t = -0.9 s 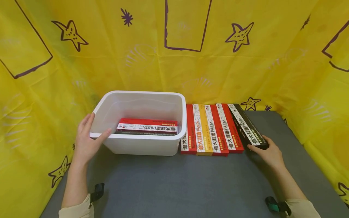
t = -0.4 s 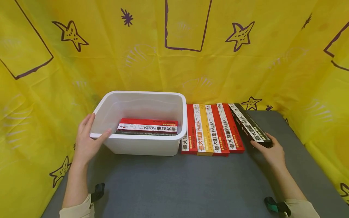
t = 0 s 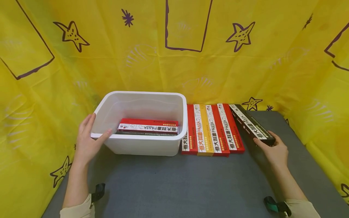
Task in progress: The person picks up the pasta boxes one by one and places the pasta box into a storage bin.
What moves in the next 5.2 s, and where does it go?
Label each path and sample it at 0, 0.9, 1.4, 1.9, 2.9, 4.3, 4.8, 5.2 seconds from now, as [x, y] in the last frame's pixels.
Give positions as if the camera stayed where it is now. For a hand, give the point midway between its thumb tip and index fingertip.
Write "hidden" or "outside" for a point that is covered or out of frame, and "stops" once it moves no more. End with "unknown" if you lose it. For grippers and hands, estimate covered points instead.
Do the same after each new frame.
black pasta box: [251, 124] [257, 124] [253, 121] [242, 116] [221, 111] [182, 116] [174, 116] [170, 118]
right hand: [262, 135] [272, 133] [272, 130] [268, 125] [256, 117] [206, 116] [190, 111] [186, 111]

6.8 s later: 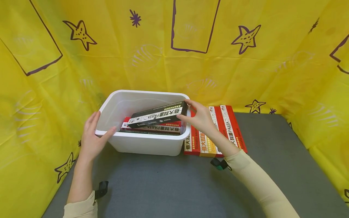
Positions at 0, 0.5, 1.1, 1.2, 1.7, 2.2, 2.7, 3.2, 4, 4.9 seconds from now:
black pasta box: [158, 114] [150, 123] stops
right hand: [179, 108] [179, 107] [188, 109] [191, 110] [203, 115] [218, 122] [229, 127] [236, 133] [237, 140] [236, 141]

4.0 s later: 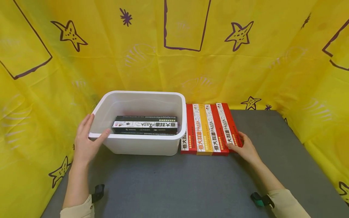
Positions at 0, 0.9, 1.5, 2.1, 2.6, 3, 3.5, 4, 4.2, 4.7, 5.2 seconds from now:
red pasta box: [228, 127] [228, 126] [229, 126] [231, 127] [230, 128] [230, 128] [231, 126] [234, 124] [235, 124] [236, 123] [239, 122]
right hand: [233, 138] [232, 139] [233, 139] [236, 140] [233, 144] [232, 144] [237, 142] [241, 137] [243, 135] [245, 131] [250, 128]

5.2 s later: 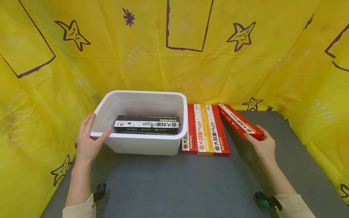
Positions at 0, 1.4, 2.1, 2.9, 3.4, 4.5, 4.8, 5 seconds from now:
red pasta box: [240, 122] [232, 110] [202, 116] [181, 123] [176, 122] [145, 131] stops
right hand: [251, 129] [258, 118] [235, 117] [211, 115] [201, 113] [185, 122] [192, 122] [198, 122]

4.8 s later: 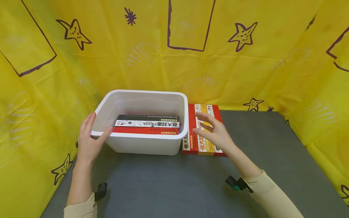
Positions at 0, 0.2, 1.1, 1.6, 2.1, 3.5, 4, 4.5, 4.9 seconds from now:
red pasta box: [215, 113] [215, 113] [215, 113] [218, 128] [218, 128] [220, 127] stops
right hand: [193, 122] [199, 122] [221, 131] [222, 141] [219, 142] [223, 143] [222, 144] [223, 145] [226, 142]

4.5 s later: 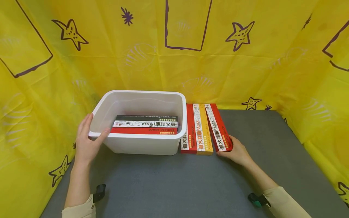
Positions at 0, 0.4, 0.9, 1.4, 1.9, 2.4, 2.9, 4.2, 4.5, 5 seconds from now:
red pasta box: [218, 127] [220, 126] [223, 123] [225, 122] [228, 121] [231, 121] [233, 115] [198, 108] [191, 110] [182, 110]
right hand: [221, 144] [224, 141] [229, 134] [233, 131] [238, 127] [245, 124] [255, 118] [230, 107] [220, 106] [207, 105]

